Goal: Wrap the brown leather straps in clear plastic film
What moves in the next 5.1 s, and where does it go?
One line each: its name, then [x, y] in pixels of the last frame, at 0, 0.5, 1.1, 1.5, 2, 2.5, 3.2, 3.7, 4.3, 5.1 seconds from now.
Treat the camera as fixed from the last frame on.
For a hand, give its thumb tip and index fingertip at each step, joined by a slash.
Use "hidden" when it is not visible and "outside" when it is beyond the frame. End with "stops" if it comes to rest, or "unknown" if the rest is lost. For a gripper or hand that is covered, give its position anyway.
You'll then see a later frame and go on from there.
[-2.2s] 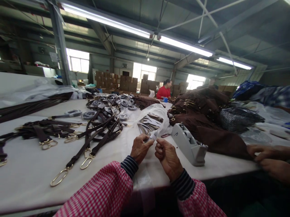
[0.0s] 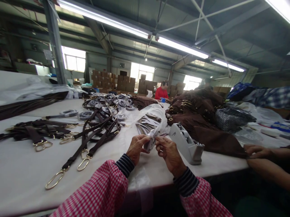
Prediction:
coiled strap wrapped in clear film: [150, 142] [152, 141] [152, 143] [153, 146] [153, 149] [156, 148] [155, 152] [155, 153] [141, 88] hidden
left hand: [153, 136]/[152, 142] [155, 138]/[152, 143] [155, 138]/[153, 144] [156, 140]/[156, 145] [156, 140]/[158, 146] [157, 141]/[157, 149] [157, 149]/[156, 153] [160, 154]/[155, 155] [129, 126]/[132, 130] [136, 134]/[136, 134]
right hand: [157, 137]/[156, 139] [158, 135]/[157, 141] [156, 139]/[159, 144] [156, 139]/[159, 147] [157, 141]/[159, 147] [162, 142]/[162, 145] [161, 148]/[155, 146] [160, 148]/[158, 151] [145, 95]/[144, 92] [139, 156]/[137, 154]

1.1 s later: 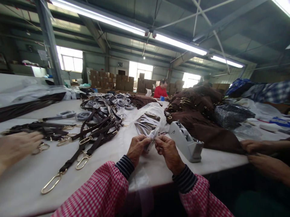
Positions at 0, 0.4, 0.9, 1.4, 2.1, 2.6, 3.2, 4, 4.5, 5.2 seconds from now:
coiled strap wrapped in clear film: [150, 142] [151, 145] [151, 148] [154, 147] [154, 151] [154, 152] [138, 86] hidden hidden hidden
left hand: [154, 137]/[152, 143] [154, 138]/[154, 144] [154, 139]/[157, 145] [156, 140]/[156, 147] [156, 148]/[154, 152] [158, 152]/[154, 154] [127, 125]/[130, 130] [135, 134]/[135, 134] [113, 128]/[115, 125] [125, 133]/[125, 140]
right hand: [154, 138]/[157, 143] [155, 138]/[157, 145] [156, 139]/[158, 146] [160, 141]/[160, 144] [159, 147]/[154, 145] [159, 146]/[157, 150] [142, 93]/[141, 91] [138, 156]/[136, 153] stops

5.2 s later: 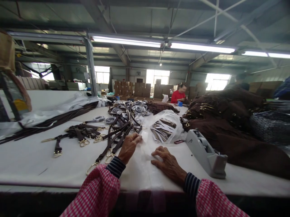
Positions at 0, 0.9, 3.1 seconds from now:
clear plastic film sleeve: [143, 166] [143, 166] [131, 203]
right hand: [153, 161]/[151, 157] [149, 165]/[146, 158] [130, 203]/[128, 198]

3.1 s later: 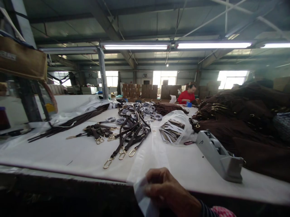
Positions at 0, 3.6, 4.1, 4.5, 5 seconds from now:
clear plastic film sleeve: [144, 194] [134, 168] [131, 181] [135, 210] [124, 213]
brown leather strap with gold buckle: [144, 134] hidden [135, 141] [128, 161] [133, 155]

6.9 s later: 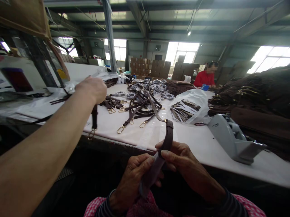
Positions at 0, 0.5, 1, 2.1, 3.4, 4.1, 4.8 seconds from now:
clear plastic film sleeve: [151, 173] [153, 175] [157, 173] [153, 174] [156, 179] [153, 180] [154, 175]
brown leather strap with gold buckle: [169, 135] [173, 138] [182, 140] [189, 156] [193, 167] [190, 177] [197, 173]
left hand: [156, 156]/[160, 168] [154, 162]/[155, 180] [165, 176]/[163, 167] [162, 187]/[160, 180] [170, 194]/[165, 185] [163, 198]/[164, 161] [162, 185]/[156, 174]
right hand: [161, 152]/[155, 148] [168, 139]/[163, 143] [170, 149]/[168, 151] [172, 173]/[171, 172] [174, 187]/[174, 192] [170, 187]/[174, 199] [172, 182]/[173, 186]

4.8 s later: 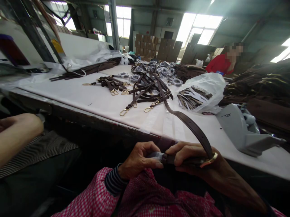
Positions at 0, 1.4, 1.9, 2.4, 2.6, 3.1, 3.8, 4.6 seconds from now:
clear plastic film sleeve: [157, 157] [157, 156] [155, 153] [154, 152] [155, 152] [154, 151] [153, 152] [152, 154]
brown leather strap with gold buckle: [205, 160] [207, 155] [205, 153] [204, 148] [204, 146] [200, 141] [198, 155] [199, 156]
left hand: [165, 168]/[158, 157] [163, 166]/[165, 152] [165, 166]/[164, 149] [167, 164]/[164, 149] [167, 162]/[165, 148] [167, 157]/[166, 148] [166, 162]/[164, 147] [167, 162]/[162, 147]
right hand: [177, 167]/[177, 170] [179, 165]/[180, 166] [178, 161]/[178, 163] [176, 157]/[176, 158] [175, 155]/[175, 155] [171, 150]/[171, 147] [167, 157]/[165, 155] [166, 159]/[166, 155]

